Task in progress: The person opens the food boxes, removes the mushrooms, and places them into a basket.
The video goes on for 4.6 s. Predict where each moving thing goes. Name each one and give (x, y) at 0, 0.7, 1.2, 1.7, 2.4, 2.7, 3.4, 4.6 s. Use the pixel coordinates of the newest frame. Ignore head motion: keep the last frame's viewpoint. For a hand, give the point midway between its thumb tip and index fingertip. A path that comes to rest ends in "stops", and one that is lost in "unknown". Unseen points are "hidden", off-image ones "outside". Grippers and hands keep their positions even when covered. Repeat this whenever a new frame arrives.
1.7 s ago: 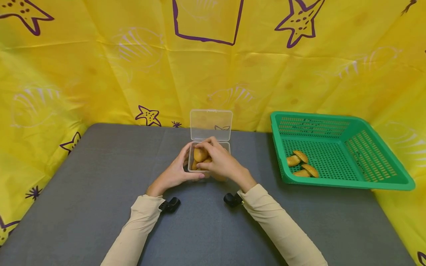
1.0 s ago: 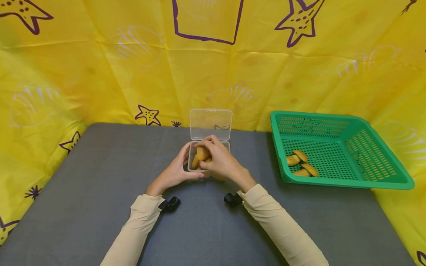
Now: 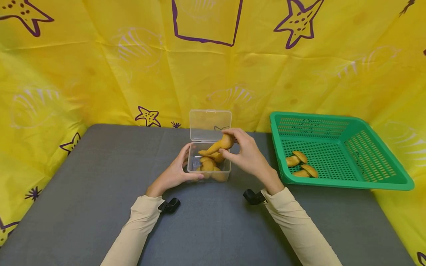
tan mushroom with tapered stem: (220, 145) (251, 141) (273, 140) (295, 141) (302, 144) (296, 149) (292, 148) (284, 142)
right hand: (219, 142) (250, 139) (274, 138) (296, 139) (303, 141) (295, 147) (293, 147) (254, 148)

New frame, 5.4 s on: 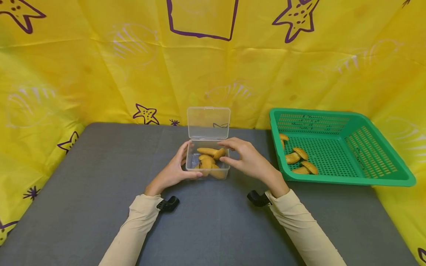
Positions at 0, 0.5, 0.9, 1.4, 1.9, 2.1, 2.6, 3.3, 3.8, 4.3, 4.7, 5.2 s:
tan mushroom with wide round cap: (210, 166) (210, 166) (210, 166) (210, 166) (206, 162) (205, 159) (206, 150) (208, 152) (209, 150) (217, 142) (232, 135) (254, 134)
right hand: (216, 153) (205, 158) (201, 160) (200, 164) (199, 163) (198, 158) (201, 147) (202, 149) (203, 148) (212, 139) (229, 134) (253, 131)

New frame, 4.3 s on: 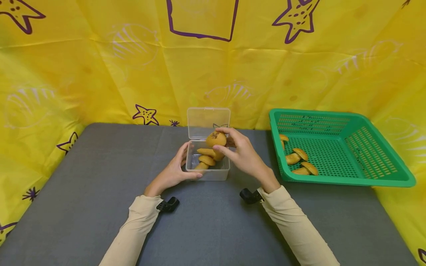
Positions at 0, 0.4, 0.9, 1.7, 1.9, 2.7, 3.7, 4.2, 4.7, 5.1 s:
tan mushroom with wide round cap: (217, 143) (232, 136) (254, 135) (290, 136) (298, 136) (301, 149) (303, 159) (305, 145) stops
right hand: (212, 140) (229, 134) (253, 132) (293, 130) (301, 131) (301, 144) (312, 146) (304, 144) (286, 144) (267, 145)

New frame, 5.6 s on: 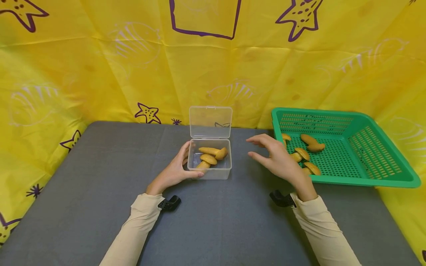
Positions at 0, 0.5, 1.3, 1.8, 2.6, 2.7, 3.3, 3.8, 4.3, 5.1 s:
tan mushroom with long thick stem: (214, 152) (214, 152) (213, 151) (212, 151) (208, 149) (207, 150) (207, 155) (207, 153) (216, 148) (249, 137)
right hand: (246, 149) (229, 150) (210, 154) (211, 157) (209, 155) (208, 155) (206, 157) (204, 156) (212, 151) (246, 141)

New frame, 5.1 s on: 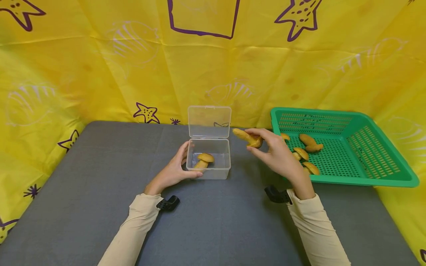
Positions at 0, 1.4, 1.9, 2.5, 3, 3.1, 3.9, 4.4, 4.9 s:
tan mushroom with long thick stem: (248, 137) (306, 145) (317, 153) (314, 155) (317, 153) (315, 152) stops
right hand: (245, 141) (301, 146) (314, 155) (317, 157) (315, 154) (314, 153) (308, 148) (298, 149) (279, 153)

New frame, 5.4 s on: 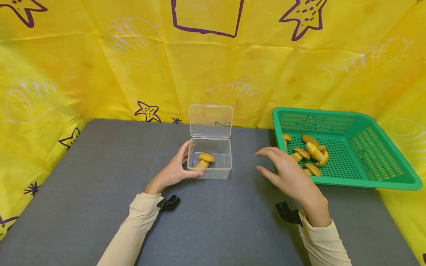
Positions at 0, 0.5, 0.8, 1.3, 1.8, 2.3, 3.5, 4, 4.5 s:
right hand: (255, 162) (229, 171) (220, 168) (207, 163) (200, 162) (196, 161) (197, 162) (195, 162) (198, 156)

